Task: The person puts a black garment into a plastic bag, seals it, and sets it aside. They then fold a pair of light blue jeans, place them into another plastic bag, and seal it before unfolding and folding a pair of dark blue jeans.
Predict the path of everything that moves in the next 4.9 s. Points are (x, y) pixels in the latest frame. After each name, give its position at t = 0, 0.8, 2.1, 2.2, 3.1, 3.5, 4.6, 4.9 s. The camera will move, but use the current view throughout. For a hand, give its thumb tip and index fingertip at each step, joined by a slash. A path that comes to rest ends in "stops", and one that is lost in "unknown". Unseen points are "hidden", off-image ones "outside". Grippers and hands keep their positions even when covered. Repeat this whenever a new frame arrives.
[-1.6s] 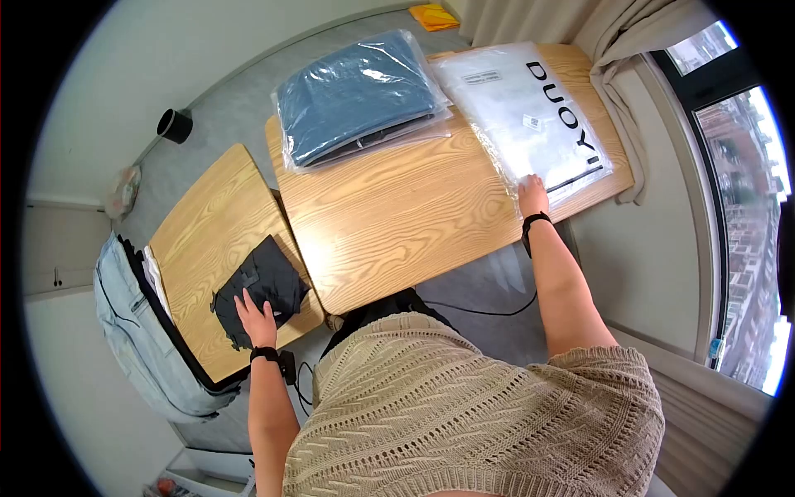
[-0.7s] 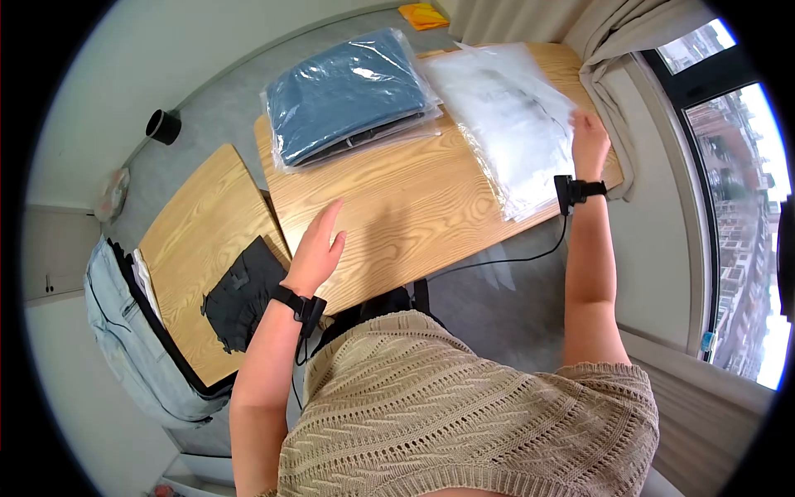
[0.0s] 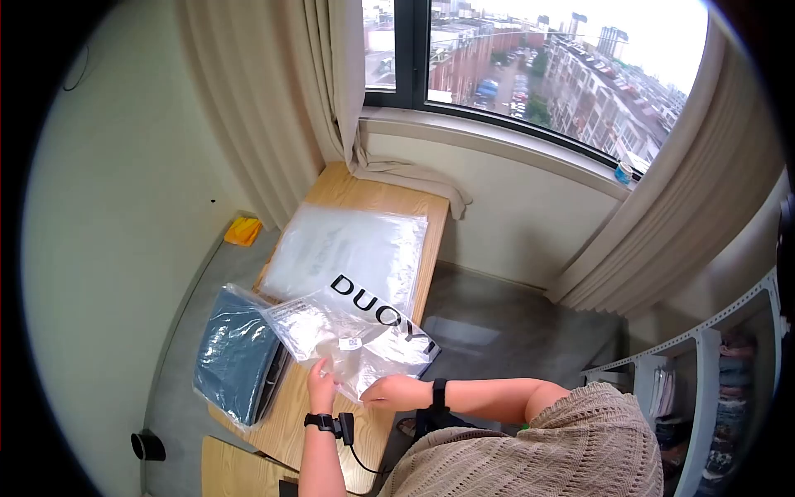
black garment: (288, 488) (288, 488) (343, 347) (346, 343) (339, 311) (342, 304) (317, 396) (310, 457)
clear DUOYI plastic bag: (352, 338) (273, 443) (302, 459) stops
left hand: (331, 363)/(330, 352) outside/(225, 483) outside (313, 494)/outside (335, 350)/(326, 353) (372, 320)/(346, 323) (367, 490)/(350, 489) (369, 487)/(359, 487)
right hand: (369, 401)/(365, 397) (323, 379)/(322, 376) (375, 297)/(374, 294) (377, 299)/(376, 297) (371, 293)/(341, 270) (359, 313)/(356, 312) (356, 349)/(346, 340) (351, 397)/(339, 387)

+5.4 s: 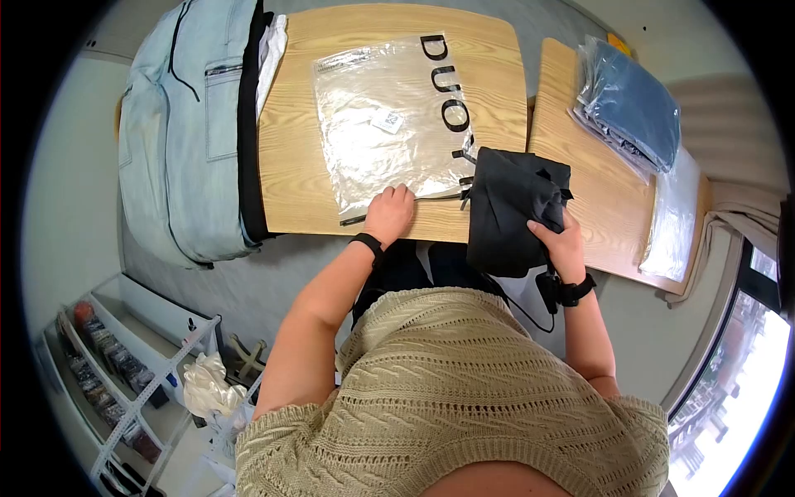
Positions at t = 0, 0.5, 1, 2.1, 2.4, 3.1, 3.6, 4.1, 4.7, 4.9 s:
black garment: (517, 210) (519, 222) (519, 231) (494, 230) (454, 229) (453, 217) (448, 202) (459, 191) (445, 144) (434, 145)
clear DUOYI plastic bag: (393, 124) (393, 124) (395, 126) (402, 116) (406, 118) (413, 119) (406, 94) (426, 97) (427, 111) (421, 114)
left hand: (408, 204)/(406, 194) (421, 209)/(417, 195) (423, 202)/(419, 194) (378, 202)/(396, 183) (380, 200)/(409, 176) (403, 208)/(434, 174) (412, 187)/(442, 161) (397, 178)/(442, 148) (422, 223)/(456, 204) (411, 211)/(438, 193)
right hand: (531, 222)/(537, 204) (532, 235)/(540, 218) (531, 243)/(539, 224) (511, 249)/(522, 230) (476, 248)/(484, 224) (462, 215)/(471, 191) (464, 190)/(461, 174) (478, 177)/(474, 167) (453, 155)/(465, 146) (432, 145)/(453, 138)

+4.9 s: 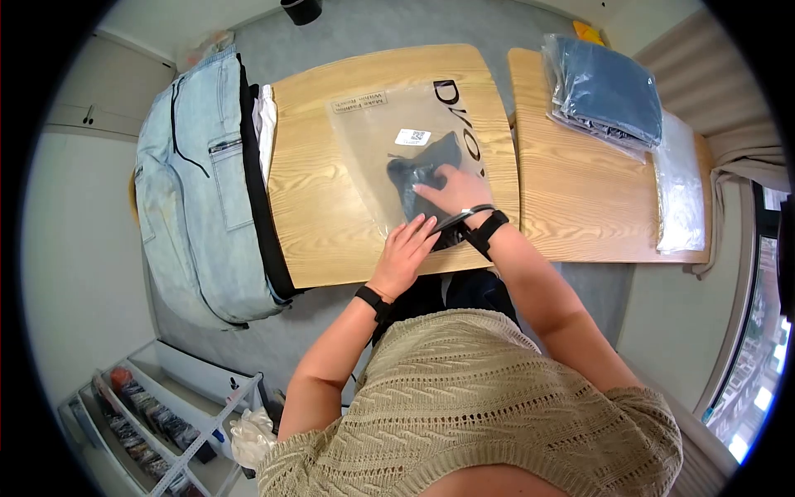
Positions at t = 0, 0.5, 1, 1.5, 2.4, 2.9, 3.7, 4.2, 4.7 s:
black garment: (425, 184) (427, 196) (419, 204) (408, 178) (366, 118) (370, 121) (366, 125) (371, 135) (374, 139)
clear DUOYI plastic bag: (410, 157) (417, 164) (413, 170) (408, 160) (392, 147) (395, 152) (395, 153) (394, 172) (390, 176)
left hand: (417, 249)/(437, 228) (414, 258)/(432, 245) (382, 252)/(351, 225) (376, 256)/(348, 219) (392, 259)/(366, 218) (393, 257)/(360, 221) (389, 258)/(357, 223) (364, 274)/(336, 241) (338, 217)/(341, 222)
right hand: (422, 185)/(442, 173) (464, 196)/(460, 178) (415, 257)/(400, 220) (409, 216)/(386, 187) (379, 143)/(360, 126) (397, 126)/(397, 103) (380, 143)/(383, 118) (432, 273)/(419, 271) (461, 168)/(465, 174)

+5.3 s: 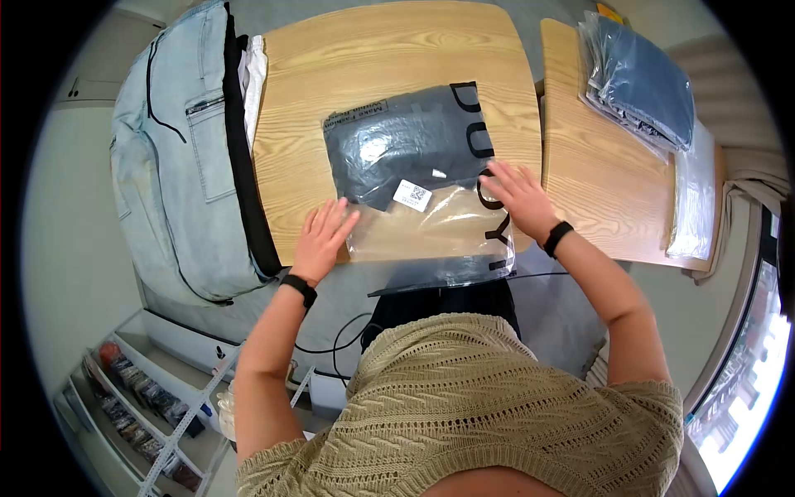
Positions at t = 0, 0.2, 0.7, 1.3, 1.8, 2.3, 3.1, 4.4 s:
black garment: (405, 143) (405, 143) (405, 143) (408, 162) (412, 162) stops
clear DUOYI plastic bag: (417, 189) (417, 189) (419, 192) (411, 164) (413, 165) (418, 170) (418, 162) (418, 162)
left hand: (336, 229)/(348, 208) (347, 225)/(370, 205) (355, 228)/(367, 211) (342, 202)/(351, 218) (342, 199)/(351, 217) (347, 198)/(356, 216) (413, 168)/(403, 134) (411, 165)/(404, 130)
right hand: (509, 193)/(486, 174) (499, 187)/(465, 177) (497, 198)/(478, 188) (502, 164)/(498, 176) (509, 186)/(506, 193) (517, 181)/(517, 183) (420, 161)/(417, 131) (422, 164)/(418, 134)

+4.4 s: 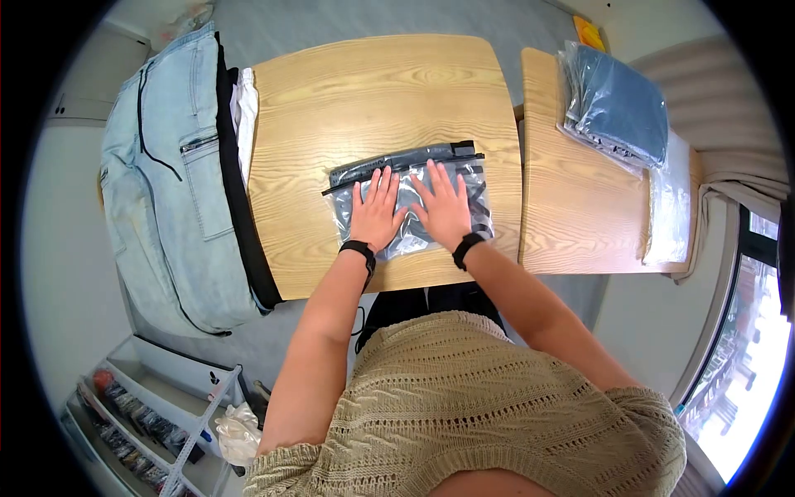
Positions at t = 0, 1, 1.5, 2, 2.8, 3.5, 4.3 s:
right hand: (414, 204)/(410, 176) (412, 202)/(409, 173) (434, 196)/(433, 170) (436, 205)/(434, 177) (443, 207)/(441, 180) (481, 236)/(480, 210) (474, 189)/(479, 170)

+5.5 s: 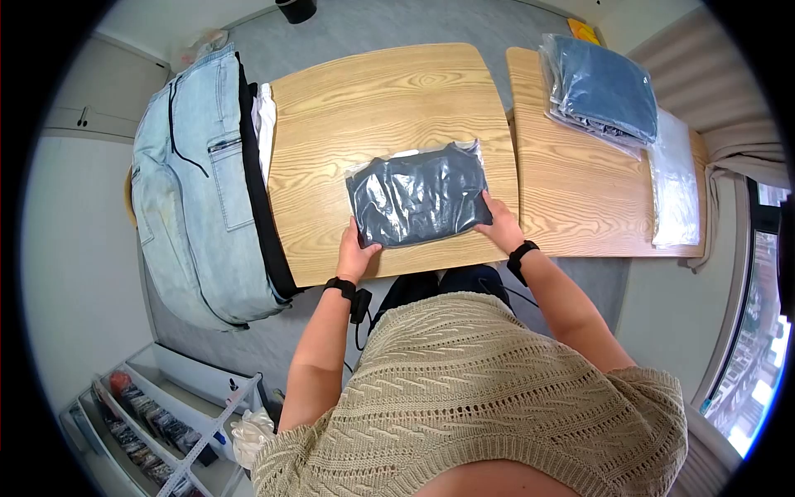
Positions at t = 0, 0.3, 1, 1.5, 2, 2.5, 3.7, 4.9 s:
black garment: (419, 196) (419, 196) (419, 192) (419, 192) (419, 192) (418, 198) (476, 73) (479, 71)
clear DUOYI plastic bag: (419, 195) (419, 195) (419, 190) (419, 190) (419, 190) (418, 196) (476, 73) (479, 71)
left hand: (377, 244)/(356, 209) (374, 244)/(357, 215) (418, 200)/(409, 170) unknown
right hand: (476, 226)/(484, 188) (478, 223)/(489, 193) (425, 203)/(420, 174) (425, 203)/(419, 174) (423, 201)/(420, 174) (478, 207)/(485, 202) (484, 89)/(483, 85) (511, 171)/(509, 172)

